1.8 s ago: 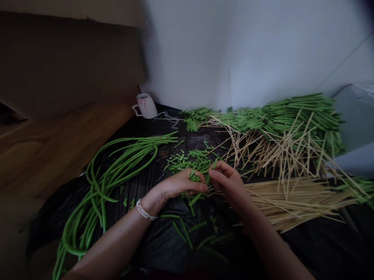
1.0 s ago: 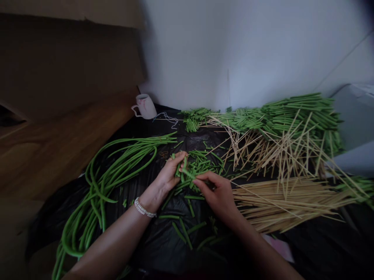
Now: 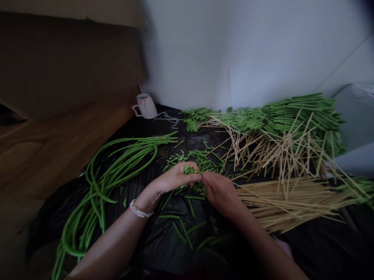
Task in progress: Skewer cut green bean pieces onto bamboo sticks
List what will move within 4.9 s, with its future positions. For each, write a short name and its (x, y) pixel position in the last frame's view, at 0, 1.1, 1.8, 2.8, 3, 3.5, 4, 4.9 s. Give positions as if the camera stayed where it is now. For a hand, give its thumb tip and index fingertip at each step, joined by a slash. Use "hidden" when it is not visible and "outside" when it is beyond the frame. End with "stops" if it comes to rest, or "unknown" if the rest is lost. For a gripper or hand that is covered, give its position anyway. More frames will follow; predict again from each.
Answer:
long green bean: hidden hidden hidden (136, 167) (168, 175) (226, 134) (240, 140) (242, 153)
left hand: (204, 177)/(199, 178) (175, 143)/(194, 146) (154, 147)/(153, 136) (163, 145)/(165, 140) (200, 175)/(211, 170) (198, 171)/(206, 164) (203, 167)/(206, 172) (195, 163)/(193, 163)
right hand: (205, 179)/(203, 188) (210, 167)/(204, 171) (189, 202)/(184, 198) (197, 182)/(192, 183) (212, 165)/(204, 173) (262, 149)/(249, 152) (226, 160)/(218, 161) (206, 173)/(206, 169)

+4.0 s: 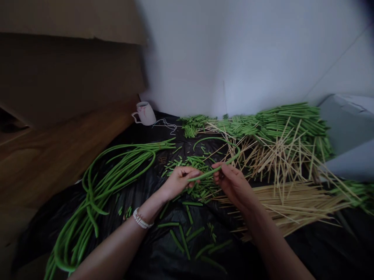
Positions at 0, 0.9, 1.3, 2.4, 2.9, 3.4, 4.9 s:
long green bean: (236, 146) (238, 158) (243, 162) (241, 166) (238, 164) (237, 167) (234, 168)
handful of green bean pieces: hidden hidden hidden hidden (190, 189) (184, 172) (178, 175)
left hand: (201, 173)/(204, 178) (193, 168)/(191, 169) (194, 167)/(193, 170) (197, 169)/(196, 180) (204, 183)/(202, 186) (188, 159)/(189, 165) (187, 163)/(187, 168)
right hand: (222, 165)/(215, 167) (204, 178)/(204, 174) (201, 183)/(198, 177) (205, 184)/(203, 182) (215, 172)/(215, 173) (207, 179)/(206, 179) (208, 178)/(202, 179)

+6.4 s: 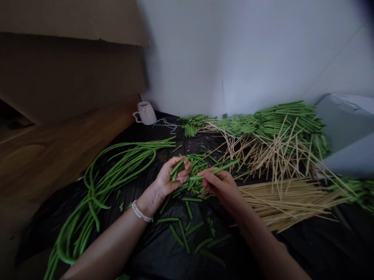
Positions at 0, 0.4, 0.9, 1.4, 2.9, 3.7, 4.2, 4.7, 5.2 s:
long green bean: (230, 164) (225, 160) (225, 168) (228, 194) (232, 171) (228, 185) (232, 168) (228, 169) (209, 186)
handful of green bean pieces: (178, 169) (186, 187) (186, 184) (186, 180) (186, 181) (180, 171) (187, 189) (187, 189) (187, 179)
left hand: (188, 159)/(188, 166) (203, 179)/(206, 181) (201, 170)/(202, 179) (197, 164)/(195, 173) (199, 169)/(198, 173) (190, 159)/(191, 163) (204, 177)/(204, 182) (203, 178)/(203, 181) (197, 164)/(193, 169)
right hand: (205, 174)/(199, 176) (211, 168)/(210, 167) (207, 171)/(206, 170) (200, 180)/(195, 168) (208, 169)/(206, 168) (198, 179)/(196, 182) (200, 178)/(207, 175) (208, 169)/(209, 172) (199, 180)/(193, 169)

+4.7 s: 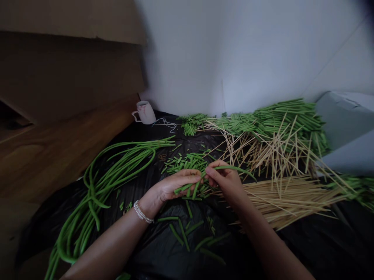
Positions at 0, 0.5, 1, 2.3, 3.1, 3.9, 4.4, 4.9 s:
long green bean: (227, 167) (209, 185) (216, 175) (197, 174) hidden hidden hidden hidden
handful of green bean pieces: (186, 188) (186, 178) (187, 187) (187, 176) (187, 181) (180, 175) (181, 171) (185, 174)
left hand: (202, 177)/(202, 179) (196, 162)/(192, 168) (200, 172)/(200, 178) (195, 162)/(191, 166) (200, 174)/(197, 175) (188, 158)/(190, 165) (188, 159)/(191, 161) (193, 163)/(195, 164)
right hand: (207, 168)/(208, 170) (199, 178)/(192, 168) (199, 175)/(203, 177) (199, 176)/(193, 169) (208, 178)/(203, 181) (217, 162)/(212, 161) (229, 179)/(230, 183) (226, 174)/(223, 175)

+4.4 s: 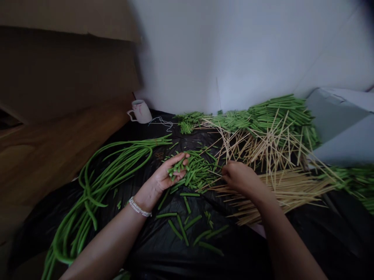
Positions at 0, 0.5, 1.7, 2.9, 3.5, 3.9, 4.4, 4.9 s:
handful of green bean pieces: (178, 168) (182, 171) (183, 175) (183, 175) (179, 169) (181, 170) (184, 174) (184, 174)
bamboo skewer: hidden hidden (251, 173) (234, 169) (226, 174) (229, 171) (231, 169) (232, 170)
left hand: (185, 156)/(188, 158) (189, 160)/(192, 161) (193, 161)/(195, 163) (194, 162)/(194, 164) (185, 152)/(189, 154) (186, 153)/(190, 155) (186, 156)/(188, 156) (185, 163)/(184, 163)
right hand: (226, 174)/(226, 178) (222, 170)/(219, 171) (259, 183)/(249, 182) (233, 172)/(224, 169) (225, 177)/(216, 166) (229, 174)/(219, 163) (231, 172)/(224, 162) (230, 172)/(224, 164)

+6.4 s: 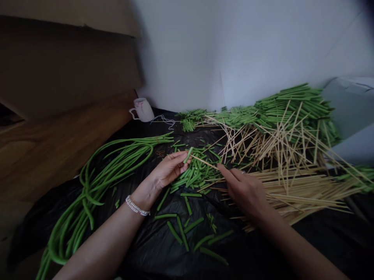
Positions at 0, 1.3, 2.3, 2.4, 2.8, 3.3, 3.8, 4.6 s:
bamboo skewer: (230, 176) (231, 179) (231, 183) (232, 182) (224, 187) (223, 188) (239, 176) (232, 176)
cut green bean piece: (188, 155) (192, 157) (195, 158) (195, 158) (200, 161) (204, 166) (212, 158) (206, 164)
left hand: (189, 156)/(191, 154) (193, 159)/(193, 157) (196, 160)/(195, 160) (196, 161)/(196, 160) (200, 165)/(199, 163) (203, 168)/(201, 167) (202, 171)/(195, 173) (192, 158)/(193, 155)
right hand: (231, 178)/(219, 166) (229, 181)/(218, 171) (224, 181)/(216, 180) (226, 181)/(216, 176) (216, 181)/(217, 197) (217, 181)/(216, 196) (230, 176)/(223, 169) (229, 178)/(220, 170)

